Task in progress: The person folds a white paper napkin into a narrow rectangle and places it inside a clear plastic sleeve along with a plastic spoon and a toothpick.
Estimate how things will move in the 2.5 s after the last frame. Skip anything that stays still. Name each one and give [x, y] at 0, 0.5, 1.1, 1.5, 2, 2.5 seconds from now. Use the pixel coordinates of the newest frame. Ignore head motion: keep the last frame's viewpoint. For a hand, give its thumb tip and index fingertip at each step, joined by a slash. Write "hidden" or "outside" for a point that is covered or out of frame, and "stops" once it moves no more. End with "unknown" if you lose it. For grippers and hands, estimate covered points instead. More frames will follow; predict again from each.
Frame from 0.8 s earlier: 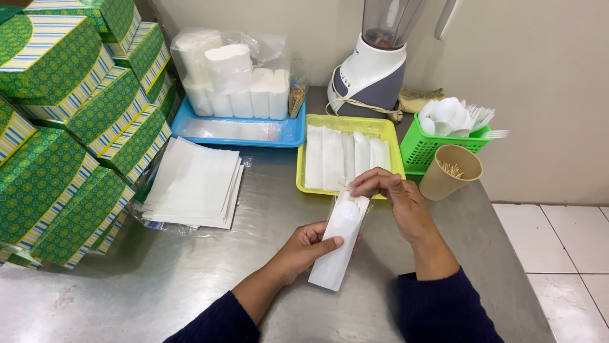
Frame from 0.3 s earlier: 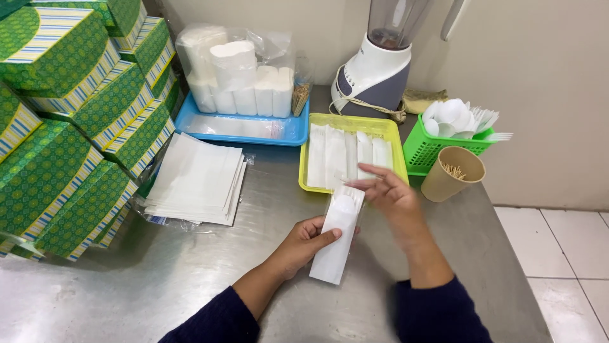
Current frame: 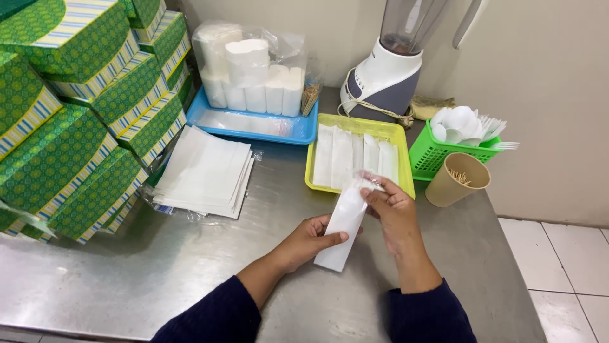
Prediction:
clear plastic sleeve with napkin and cutlery: [344, 225] [360, 206] [350, 200] [333, 216] [319, 213] [325, 224]
left hand: [353, 234]/[354, 227] [348, 241]/[354, 221] [346, 232]/[344, 212] [327, 206]/[332, 201] [313, 196]/[320, 189] [320, 202]/[327, 197]
right hand: [362, 190]/[366, 171] [376, 168]/[369, 164] [338, 204]/[345, 187] [324, 234]/[333, 214] [320, 253]/[318, 237] [328, 243]/[326, 235]

